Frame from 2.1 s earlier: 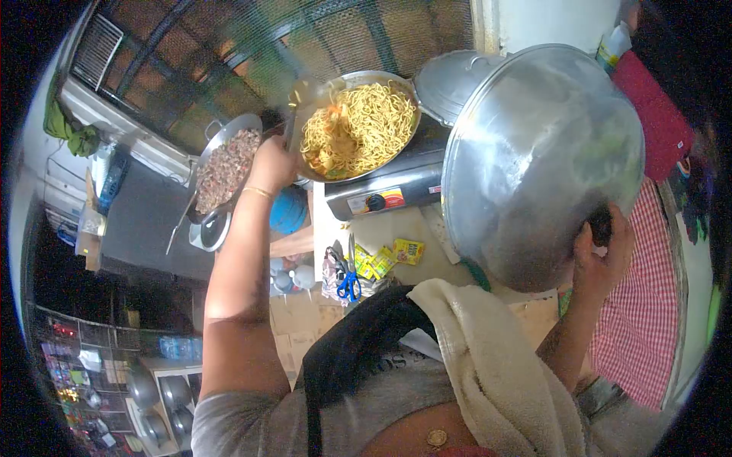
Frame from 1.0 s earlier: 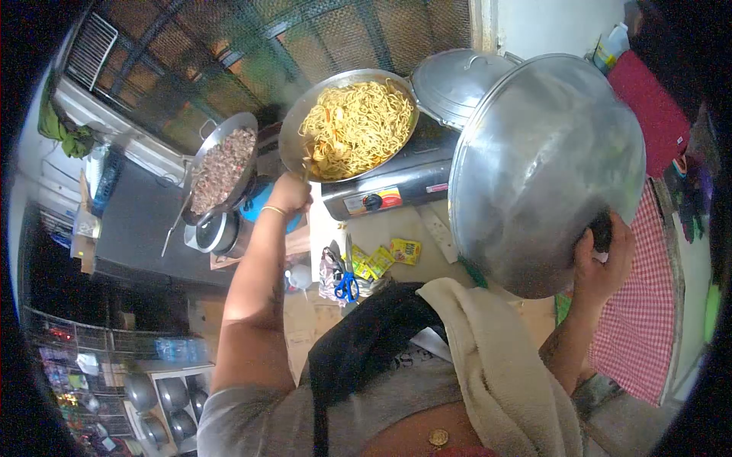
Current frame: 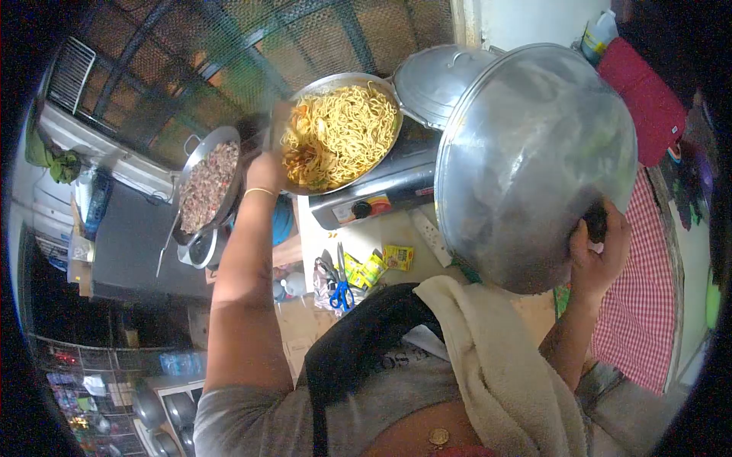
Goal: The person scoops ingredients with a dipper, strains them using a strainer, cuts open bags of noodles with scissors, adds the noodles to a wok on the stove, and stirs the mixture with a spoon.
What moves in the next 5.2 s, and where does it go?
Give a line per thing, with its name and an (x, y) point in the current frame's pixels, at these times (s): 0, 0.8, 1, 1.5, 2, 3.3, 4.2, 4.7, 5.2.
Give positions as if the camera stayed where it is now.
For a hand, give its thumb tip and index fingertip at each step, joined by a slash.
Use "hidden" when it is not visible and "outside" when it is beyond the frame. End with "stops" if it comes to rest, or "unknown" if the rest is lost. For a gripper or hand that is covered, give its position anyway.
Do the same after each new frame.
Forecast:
large metal wok lid with black knob: (535, 167) (527, 169) (529, 171) (525, 163) (514, 168) (488, 184) (412, 152) (463, 174) (513, 211)
long metal cooking spoon: (274, 128) (280, 163) (280, 151) (300, 124) (277, 161) (266, 180) (251, 200) (252, 183) (278, 170)
left hand: (279, 163)/(276, 164) (266, 183)/(266, 187) (271, 179)/(270, 186) (291, 163)/(293, 160) (267, 216)/(269, 211) (275, 216)/(278, 215) (266, 256)/(254, 232) (254, 229)/(253, 218) (275, 208)/(278, 206)
right hand: (585, 222)/(607, 200) (581, 225)/(602, 204) (581, 224)/(602, 203) (579, 217)/(600, 191) (570, 217)/(591, 194) (558, 233)/(580, 208) (492, 171)/(502, 142) (534, 214)/(551, 186) (565, 261)/(589, 239)

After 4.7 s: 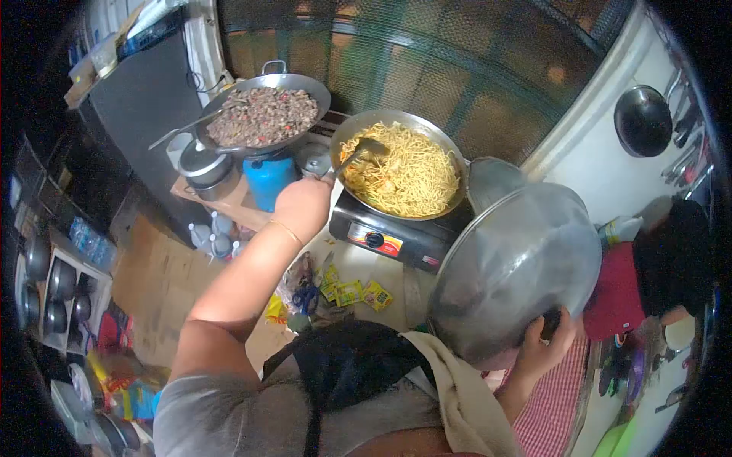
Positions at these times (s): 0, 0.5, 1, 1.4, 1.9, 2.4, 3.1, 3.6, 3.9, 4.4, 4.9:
large metal wok lid with black knob: (515, 272) (527, 312) (530, 323) (531, 331) (536, 324) (530, 316) (528, 303) (530, 299) (535, 300) (533, 306) (536, 316)
long metal cooking spoon: (352, 157) (367, 163) (363, 157) (350, 150) (381, 140) (386, 142) (369, 175) (351, 165) (378, 176) (384, 133) (370, 164)
left hand: (320, 194)/(325, 183) (340, 189)/(340, 189) (330, 185)/(333, 181) (339, 170)/(338, 168) (348, 172)/(350, 165) (347, 185)/(351, 171) (340, 209)/(343, 200) (344, 194)/(342, 194) (372, 178)/(379, 177) (357, 176)/(355, 166) (366, 172)/(369, 170)
right hand: (543, 320)/(564, 308) (544, 357)/(564, 350) (546, 368)/(566, 361) (546, 376)/(569, 368) (551, 368)/(573, 360) (547, 359)/(568, 350) (550, 345)/(571, 334) (552, 341)/(572, 331) (556, 338)/(575, 331) (550, 345)/(570, 337) (554, 358)/(574, 351)

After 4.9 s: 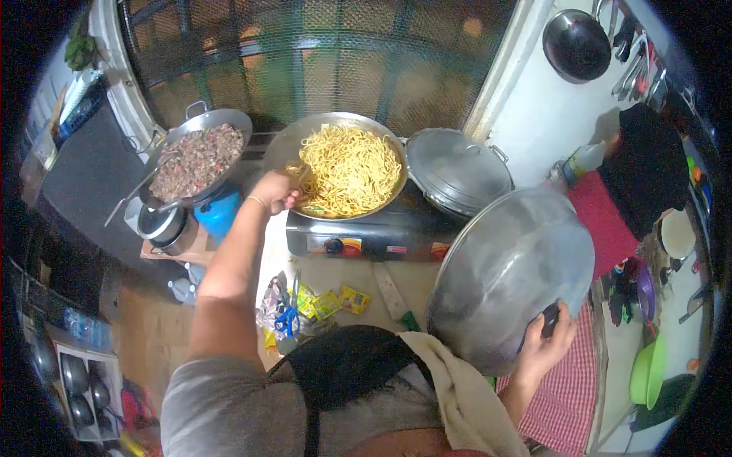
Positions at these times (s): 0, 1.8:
left hand: (298, 186)/(300, 183) (292, 202)/(295, 203)

